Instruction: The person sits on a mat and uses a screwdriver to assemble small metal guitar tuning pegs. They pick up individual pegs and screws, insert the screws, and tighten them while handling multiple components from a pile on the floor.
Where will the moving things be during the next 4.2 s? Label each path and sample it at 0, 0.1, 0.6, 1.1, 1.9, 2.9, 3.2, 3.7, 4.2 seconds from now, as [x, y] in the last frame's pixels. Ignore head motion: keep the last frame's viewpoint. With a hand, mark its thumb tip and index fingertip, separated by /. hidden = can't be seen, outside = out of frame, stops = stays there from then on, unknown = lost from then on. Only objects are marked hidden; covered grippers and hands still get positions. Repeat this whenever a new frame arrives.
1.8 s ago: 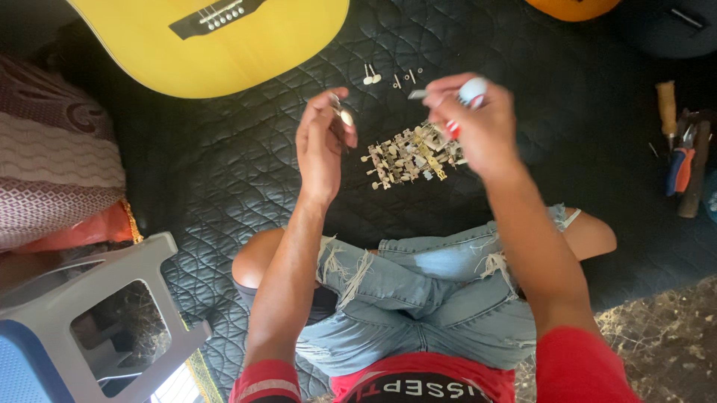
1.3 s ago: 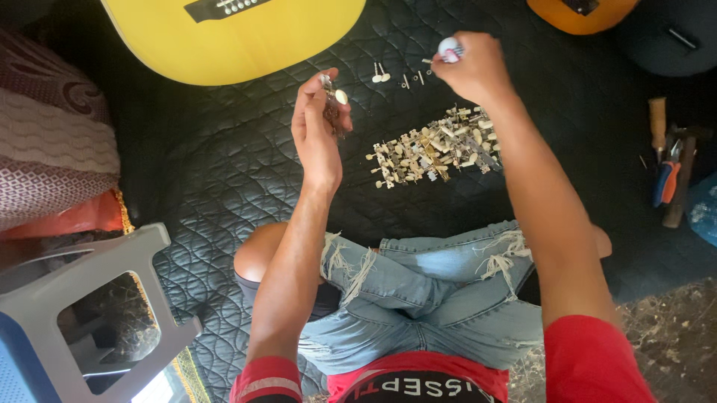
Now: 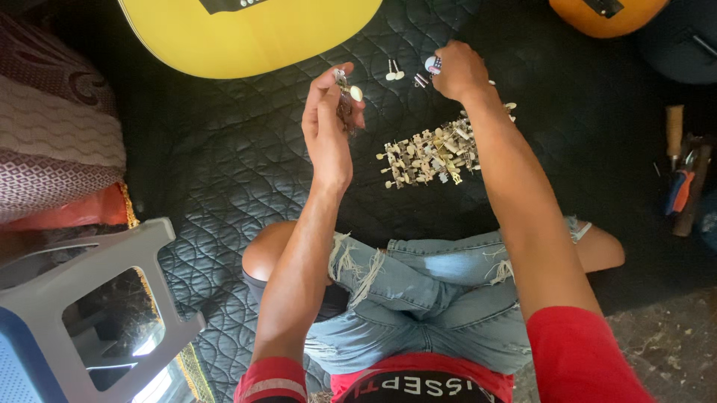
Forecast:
flag-patterned screwdriver: [434, 66] [436, 62] [433, 61] [418, 66] [415, 65] [364, 85] [371, 81] [363, 102] [366, 100]
metal tuner mounting plate: [343, 95] [343, 94] [342, 95] [340, 91] [339, 85] [322, 82] [323, 84] [327, 84] [328, 84]
tuning key with cream knob: [354, 92] [354, 90] [353, 92] [353, 89] [352, 73] [333, 70] [333, 71] [338, 72] [340, 71]
small metal string post: [422, 78] [422, 78] [422, 78] hidden hidden hidden [366, 99] hidden hidden
pair of small metal string posts: [419, 82] [419, 82] [419, 82] hidden hidden hidden [364, 101] hidden hidden
left hand: [331, 89]/[347, 74] [331, 89]/[348, 72] [329, 88]/[346, 71] [329, 87]/[345, 70] [327, 85]/[338, 60] [310, 81]/[322, 59] [310, 82]/[322, 58] [315, 85]/[327, 61] [316, 84]/[328, 59]
right hand: [433, 74]/[436, 50] [437, 72]/[439, 50] [428, 70]/[438, 45] [412, 79]/[428, 79] [420, 75]/[424, 71] [368, 95]/[376, 92] [366, 95]/[379, 89] [364, 114]/[356, 98] [368, 109]/[369, 102]

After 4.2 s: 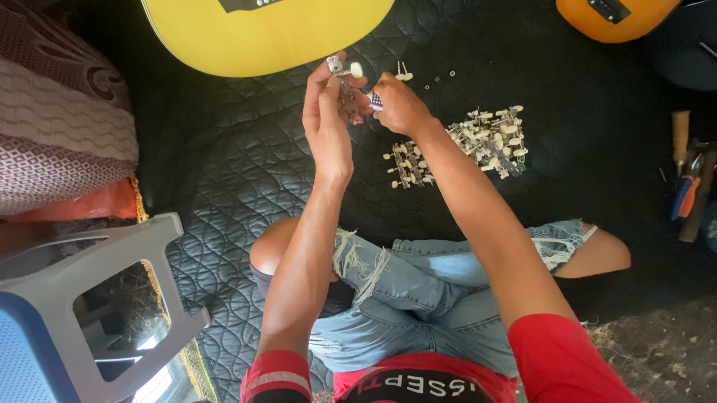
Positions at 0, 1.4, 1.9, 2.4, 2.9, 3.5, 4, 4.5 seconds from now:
flag-patterned screwdriver: [374, 102] [487, 154] [491, 161] [493, 162] [499, 172] [502, 177] [501, 179] [501, 167]
metal tuner mounting plate: [342, 83] [440, 132] [452, 138] [462, 148] [449, 143] [441, 136] [445, 137] [452, 140]
tuning key with cream knob: [353, 71] [453, 140] [462, 142] [465, 145] [463, 152] [458, 148] [462, 150] [466, 145]
left hand: [330, 82]/[342, 59] [435, 137]/[448, 123] [446, 144]/[462, 128] [457, 154]/[474, 133] [440, 151]/[460, 134] [432, 144]/[449, 132] [436, 144]/[452, 133] [446, 145]/[462, 129]
right hand: [376, 110]/[378, 104] [456, 152]/[464, 143] [461, 148]/[470, 140] [463, 151]/[468, 145] [470, 159]/[476, 151] [469, 151]/[475, 146] [477, 152]/[476, 149] [470, 153]/[478, 140]

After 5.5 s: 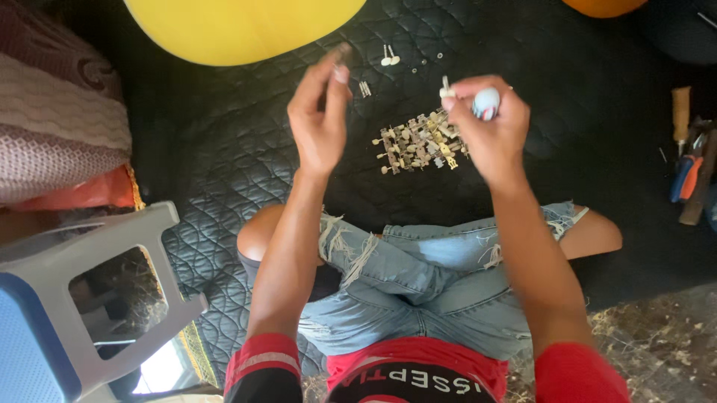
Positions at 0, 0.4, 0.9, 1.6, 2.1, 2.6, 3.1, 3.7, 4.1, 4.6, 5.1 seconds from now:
flag-patterned screwdriver: [486, 105] [425, 32] [406, 40] [412, 68] [428, 121] [433, 145] [442, 102] [367, 46] [366, 47] [359, 91] [366, 85]
metal tuner mounting plate: [339, 63] [298, 53] [280, 36] [310, 56] [376, 103] [397, 107] [382, 86] [332, 66] [330, 64] [337, 63] [337, 63]
tuning key with cream knob: [446, 90] [407, 42] [398, 56] stops
left hand: [350, 82]/[352, 56] [310, 67]/[308, 42] [307, 62]/[305, 36] [325, 66]/[335, 38] [376, 89]/[391, 71] [396, 100]/[399, 101] [300, 71]/[285, 47] [260, 68]/[248, 45] [250, 66]/[242, 43] [258, 67]/[250, 45] [258, 67]/[247, 44]
right hand: [446, 101]/[454, 96] [408, 41]/[410, 43] [402, 49]/[414, 55] [384, 72]/[382, 60] [393, 118]/[397, 99] [399, 143]/[405, 126] [408, 102]/[411, 94] [358, 59]/[354, 54] [357, 57]/[362, 52] [362, 97]/[364, 94] [369, 96]/[374, 94]

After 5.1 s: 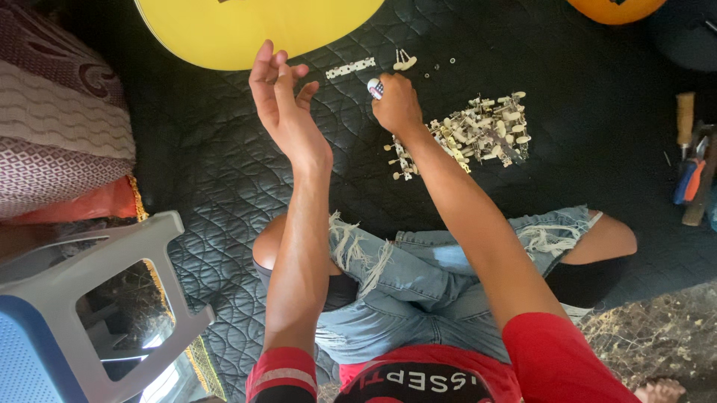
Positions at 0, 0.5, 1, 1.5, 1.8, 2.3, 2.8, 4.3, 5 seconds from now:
flag-patterned screwdriver: [375, 88] [386, 84] [373, 107] [374, 106] [424, 50] [456, 47] [449, 50] [464, 45] [606, 135]
small ring-shaped metal gear: [453, 60] [453, 60] [453, 60] [453, 60] [450, 60] [445, 60] [441, 60] [439, 67] [439, 67]
left hand: [281, 73]/[269, 49] [284, 70]/[272, 46] [292, 72]/[277, 46] [297, 73]/[281, 47] [297, 72]/[278, 46] [298, 71]/[279, 45] [300, 71]/[283, 45] [305, 70]/[282, 44] [359, 89]/[341, 61]
right hand: [378, 99]/[384, 98] [390, 90]/[386, 80] [382, 105]/[373, 102] [386, 102]/[377, 101] [426, 68]/[422, 55] [450, 61]/[452, 55] [441, 60]/[442, 57] [444, 58]/[458, 44] [581, 108]/[588, 98]

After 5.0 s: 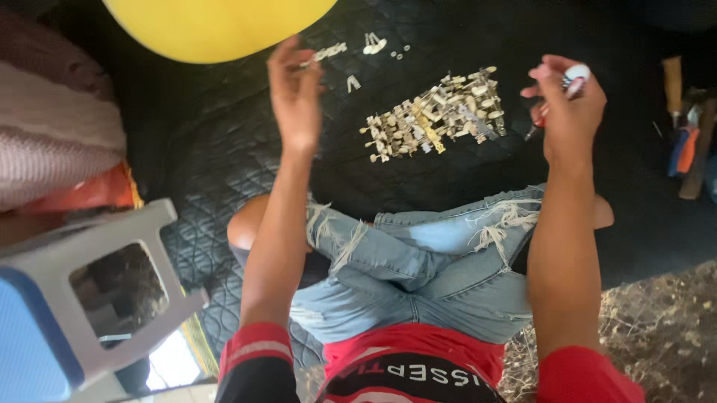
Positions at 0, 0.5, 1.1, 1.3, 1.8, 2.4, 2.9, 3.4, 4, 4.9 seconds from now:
flag-patterned screwdriver: [559, 98] [574, 95] [572, 97] [571, 98] [555, 96] [475, 126] [474, 128] [477, 130] [487, 120] [492, 123]
three-peg tuner strip with cream knobs: hidden [403, 126] [416, 110] [419, 107] [406, 122] [424, 126] [420, 124] [418, 129] [435, 128] [445, 135]
left hand: [310, 68]/[289, 42] [404, 122]/[409, 114] [412, 117]/[414, 116] [416, 122]/[412, 114] [401, 143]/[403, 120] [413, 139]/[421, 122] [411, 132]/[393, 93] [408, 137]/[392, 99] [432, 146]/[421, 110] [423, 142]/[430, 129]
right hand: [531, 73]/[540, 62] [569, 65]/[568, 63] [563, 71]/[561, 71] [563, 69]/[560, 69] [530, 83]/[535, 78] [452, 117]/[447, 107] [452, 121]/[452, 108] [451, 123]/[452, 105] [470, 108]/[472, 96] [472, 111]/[473, 102]

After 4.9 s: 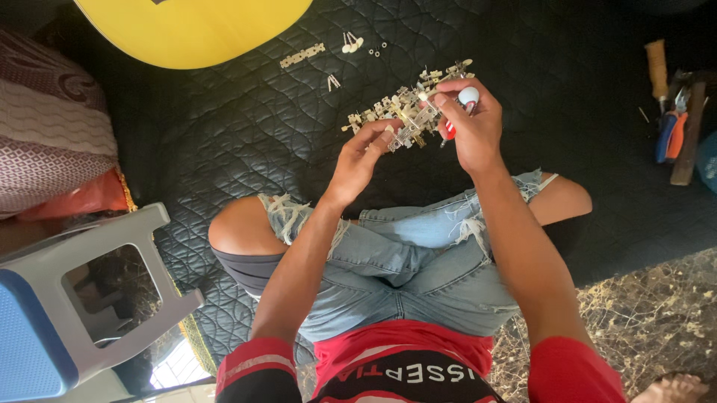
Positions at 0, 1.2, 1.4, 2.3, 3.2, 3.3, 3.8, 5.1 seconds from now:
flag-patterned screwdriver: [459, 112] [428, 110] [416, 119] [408, 119] [395, 117] [396, 118] [397, 114] [476, 100]
three-peg tuner strip with cream knobs: [412, 125] [365, 108] [359, 108] [358, 105] [346, 108] [347, 108] [345, 105] [356, 109]
left hand: [389, 133]/[397, 120] [362, 116]/[360, 98] [357, 115]/[354, 99] [358, 114]/[355, 93] [349, 122]/[324, 94] [349, 121]/[329, 95] [350, 118]/[328, 94] [351, 114]/[320, 89]
right hand: [439, 101]/[440, 92] [435, 115]/[437, 100] [420, 120]/[427, 104] [407, 122]/[415, 106] [402, 124]/[402, 105] [404, 124]/[403, 105] [401, 120]/[405, 93] [473, 79]/[473, 80]

